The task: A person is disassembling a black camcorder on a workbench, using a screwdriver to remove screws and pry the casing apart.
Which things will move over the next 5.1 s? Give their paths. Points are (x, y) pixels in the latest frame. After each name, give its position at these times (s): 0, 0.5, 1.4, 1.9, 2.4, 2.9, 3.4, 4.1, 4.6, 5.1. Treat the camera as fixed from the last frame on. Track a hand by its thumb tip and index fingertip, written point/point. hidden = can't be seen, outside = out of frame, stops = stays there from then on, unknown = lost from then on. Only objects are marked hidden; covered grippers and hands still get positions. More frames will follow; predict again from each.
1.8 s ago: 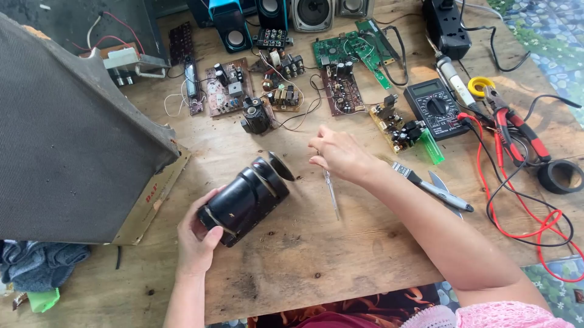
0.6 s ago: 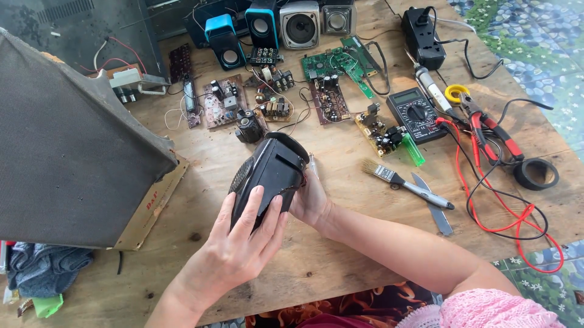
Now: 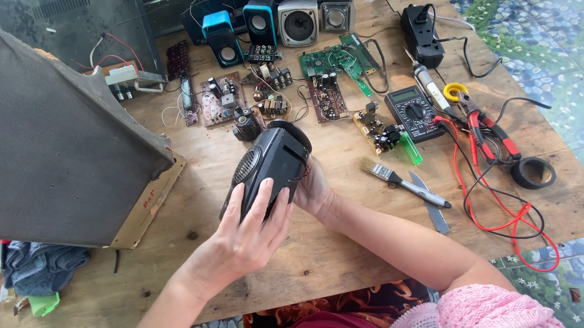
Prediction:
black cylindrical camcorder-like device: (269, 170) (233, 172) (213, 196) (210, 197) (215, 197) (228, 194) (234, 195) (235, 195) (232, 195) (231, 194)
left hand: (278, 226)/(290, 201) (242, 214)/(214, 179) (211, 226)/(188, 204) (208, 224)/(186, 203) (214, 225)/(188, 204) (222, 224)/(203, 201) (218, 221)/(205, 199) (219, 220)/(205, 198) (220, 220)/(204, 199) (230, 220)/(206, 197)
right hand: (292, 159)/(275, 158) (275, 171)/(260, 156) (272, 205)/(251, 187) (286, 218)/(284, 212) (265, 213)/(270, 211) (233, 234)/(233, 234) (231, 229)/(240, 232) (232, 230)/(237, 229) (252, 197)/(247, 195) (294, 176)/(306, 155)

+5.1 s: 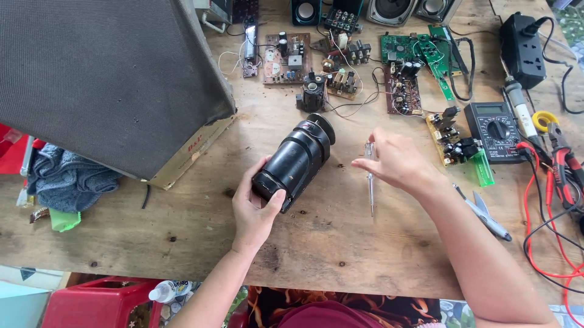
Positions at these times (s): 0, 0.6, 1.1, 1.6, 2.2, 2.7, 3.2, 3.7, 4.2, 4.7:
clear-handled screwdriver: (370, 177) (360, 157) (330, 197) (326, 210) (327, 210) (326, 209) (351, 173) (351, 176) (381, 182) (381, 182)
right hand: (356, 162)/(373, 144) (356, 164)/(357, 115) (319, 204)/(328, 195) (322, 212)/(316, 211) (320, 214)/(317, 211) (318, 214)/(314, 209) (354, 176)/(331, 160) (350, 185)/(348, 175) (310, 223)/(319, 226) (299, 202)/(299, 201)

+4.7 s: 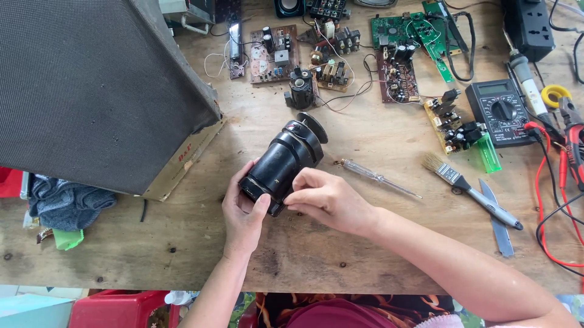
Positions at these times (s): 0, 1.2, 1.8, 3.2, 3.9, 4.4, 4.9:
right hand: (290, 207)/(291, 206) (282, 205)/(290, 206) (281, 206)/(287, 207) (282, 207)/(282, 206) (285, 209)/(287, 209) (286, 210)/(278, 205) (287, 203)/(284, 202)

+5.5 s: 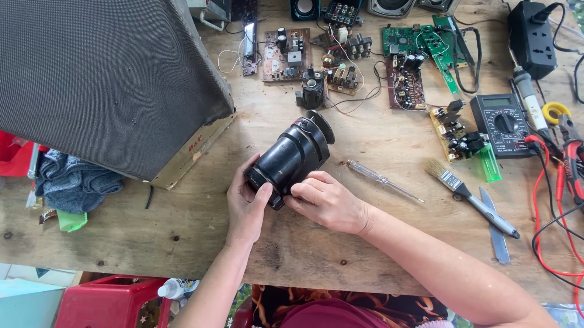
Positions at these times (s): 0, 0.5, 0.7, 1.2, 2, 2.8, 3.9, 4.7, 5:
clear-handled screwdriver: (381, 179) (381, 179) (381, 179) (381, 179) (356, 155) (314, 196) (308, 207) (310, 199) (313, 195)
left hand: (271, 183)/(256, 154) (270, 183)/(255, 155) (270, 183)/(256, 155) (268, 182)/(255, 154) (268, 181)/(256, 154) (268, 182)/(256, 155) (269, 183)/(256, 155) (268, 184)/(255, 156) (280, 194)/(265, 161)
right hand: (289, 203)/(292, 202) (290, 199)/(290, 198) (293, 197)/(290, 196) (296, 198)/(292, 196) (356, 166)/(356, 159) (319, 199)/(317, 192) (314, 213)/(308, 206) (315, 207)/(311, 197) (314, 202)/(312, 192)

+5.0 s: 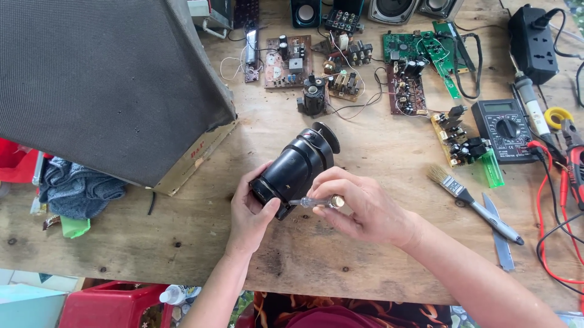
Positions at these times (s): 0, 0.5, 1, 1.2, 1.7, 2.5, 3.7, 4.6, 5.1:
left hand: (282, 200)/(267, 167) (292, 215)/(274, 171) (295, 221)/(277, 168) (295, 218)/(277, 168) (297, 220)/(276, 167) (301, 221)/(277, 168) (297, 215)/(277, 168) (288, 209)/(272, 165) (291, 215)/(274, 166)
right hand: (316, 208)/(314, 198) (313, 214)/(299, 208) (295, 219)/(281, 211) (296, 217)/(281, 211) (294, 216)/(284, 212) (292, 218)/(283, 214) (285, 222)/(272, 220) (293, 216)/(269, 217) (276, 223)/(260, 212)

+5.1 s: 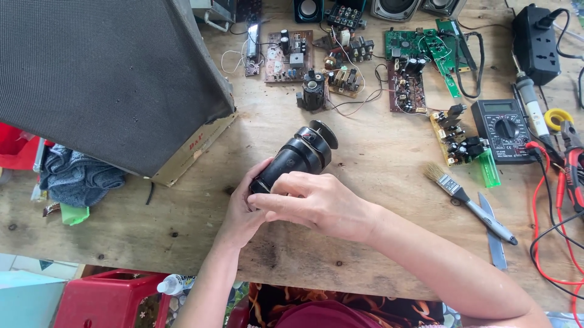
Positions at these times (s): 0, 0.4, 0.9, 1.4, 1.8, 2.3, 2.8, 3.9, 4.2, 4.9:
right hand: (269, 214)/(253, 202) (285, 208)/(258, 205) (269, 215)/(271, 201) (290, 200)/(264, 192) (276, 209)/(267, 202) (268, 208)/(281, 201) (285, 205)/(256, 197) (269, 202)/(283, 208) (293, 202)/(258, 190) (281, 215)/(274, 203)

